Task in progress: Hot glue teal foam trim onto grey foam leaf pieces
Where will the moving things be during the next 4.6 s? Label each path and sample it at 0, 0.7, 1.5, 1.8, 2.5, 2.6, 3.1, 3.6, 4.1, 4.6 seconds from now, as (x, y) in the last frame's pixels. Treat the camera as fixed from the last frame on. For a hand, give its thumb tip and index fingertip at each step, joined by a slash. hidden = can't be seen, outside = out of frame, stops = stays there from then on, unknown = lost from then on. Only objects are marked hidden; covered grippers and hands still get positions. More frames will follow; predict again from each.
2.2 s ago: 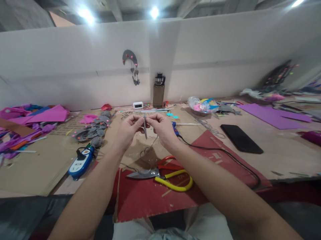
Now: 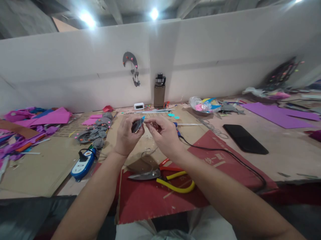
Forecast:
grey foam crescent with teal tip and string: (138, 125) (137, 126) (136, 125) (139, 129) (137, 135) (137, 135) (138, 137) (137, 138) (137, 130) (138, 132)
left hand: (141, 126)/(140, 118) (142, 126)/(142, 121) (141, 121)/(138, 118) (141, 122)/(138, 119) (136, 116)/(133, 119) (136, 116)/(134, 118) (137, 116)/(136, 120) (139, 118)/(138, 121) (144, 131)/(145, 130) (144, 131)/(146, 129)
right hand: (148, 124)/(144, 123) (147, 127)/(140, 124) (144, 119)/(143, 123) (143, 121)/(142, 123) (142, 123)/(139, 125) (143, 122)/(140, 124) (145, 120)/(143, 122) (144, 120)/(144, 124) (148, 125)/(150, 129) (148, 126)/(148, 127)

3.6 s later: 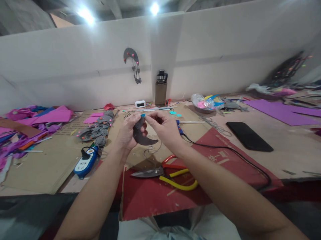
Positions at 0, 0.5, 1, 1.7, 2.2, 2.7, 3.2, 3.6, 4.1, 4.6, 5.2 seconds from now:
grey foam crescent with teal tip and string: (139, 135) (139, 128) (141, 129) (138, 128) (137, 129) (135, 127) (133, 126) (136, 130) (135, 133) (138, 135) (138, 137)
left hand: (142, 115)/(141, 119) (146, 129)/(148, 128) (146, 129)/(148, 127) (143, 126)/(144, 122) (143, 126)/(144, 122) (140, 125)/(143, 123) (136, 125)/(139, 117) (133, 119)/(136, 118) (134, 114)/(133, 119) (137, 115)/(136, 119) (140, 116)/(139, 120)
right hand: (147, 117)/(146, 121) (151, 122)/(153, 126) (151, 123)/(151, 125) (151, 127)/(147, 127) (149, 128)/(147, 128) (149, 129)/(144, 126) (148, 133)/(138, 120) (146, 135)/(134, 119) (145, 132)/(135, 119) (145, 120)/(143, 120) (145, 119)/(145, 122)

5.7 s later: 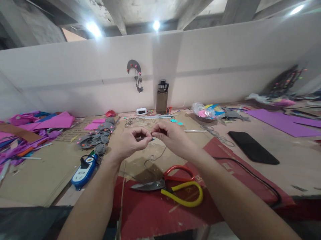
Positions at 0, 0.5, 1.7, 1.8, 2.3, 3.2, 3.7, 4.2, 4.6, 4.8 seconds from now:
grey foam crescent with teal tip and string: (141, 138) (144, 136) (138, 135) (136, 136) (140, 144) (142, 150) (145, 137) (141, 138) stops
left hand: (151, 138)/(150, 139) (149, 134)/(152, 133) (144, 132)/(146, 130) (142, 132)/(144, 129) (142, 126)/(140, 127) (148, 130)/(146, 133) (151, 136)/(155, 134) (145, 135)/(146, 134) stops
right hand: (153, 133)/(153, 136) (156, 131)/(156, 134) (154, 137)/(147, 133) (154, 139)/(145, 132) (152, 143)/(140, 130) (153, 130)/(150, 131) (156, 131)/(157, 134) (155, 136)/(151, 136) (155, 141)/(149, 137) (154, 142)/(147, 136)

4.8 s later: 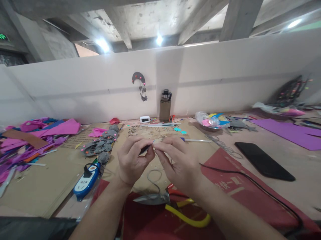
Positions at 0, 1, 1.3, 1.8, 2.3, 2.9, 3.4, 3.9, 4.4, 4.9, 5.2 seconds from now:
grey foam crescent with teal tip and string: (144, 149) (145, 156) (145, 157) (147, 159) (148, 161) (148, 148) (149, 145) (144, 146) (140, 153) (141, 151) (147, 152)
left hand: (150, 145)/(152, 142) (147, 135)/(145, 136) (146, 134)/(145, 139) (149, 136)/(149, 139) (153, 138)/(153, 142) (159, 147)/(159, 149) (154, 144)/(155, 140) (150, 143)/(152, 141) (147, 147)/(147, 146) (147, 147)/(149, 143) (148, 144)/(150, 140)
right hand: (159, 153)/(153, 146) (157, 155)/(145, 139) (156, 151)/(147, 140) (156, 143)/(154, 142) (156, 141)/(158, 144) (161, 142)/(164, 149) (161, 144)/(159, 146) (159, 150)/(155, 147) (160, 154)/(151, 147) (159, 157)/(149, 148) (160, 153)/(149, 143)

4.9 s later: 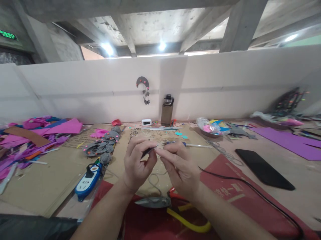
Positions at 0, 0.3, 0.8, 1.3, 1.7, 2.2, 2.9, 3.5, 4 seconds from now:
grey foam crescent with teal tip and string: (146, 152) (152, 154) (154, 164) (153, 165) (154, 164) (153, 157) (150, 147) (152, 161) (147, 160)
left hand: (152, 149)/(155, 145) (153, 146)/(155, 143) (157, 142)/(157, 143) (156, 142)/(157, 146) (158, 141)/(158, 145) (162, 148)/(161, 148) (157, 145)/(159, 141) (155, 141)/(154, 141) (151, 138)/(150, 141)
right hand: (164, 159)/(155, 150) (164, 156)/(156, 145) (164, 153)/(158, 146) (165, 147)/(163, 145) (167, 149)/(165, 149) (166, 144)/(166, 145) (165, 150)/(161, 147) (165, 152)/(158, 144) (162, 156)/(154, 146)

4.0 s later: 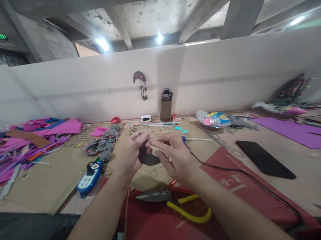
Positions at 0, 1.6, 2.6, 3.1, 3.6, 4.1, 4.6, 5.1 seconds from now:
grey foam crescent with teal tip and string: (145, 157) (138, 146) (141, 149) stops
left hand: (148, 134)/(147, 137) (137, 127)/(134, 130) (140, 131)/(138, 133) stops
right hand: (160, 151)/(151, 142) (160, 147)/(162, 145) (164, 145)/(165, 144) (165, 146)/(168, 144) (164, 144)/(167, 142) (164, 142)/(171, 145) (166, 150)/(168, 145) (160, 146)/(162, 144)

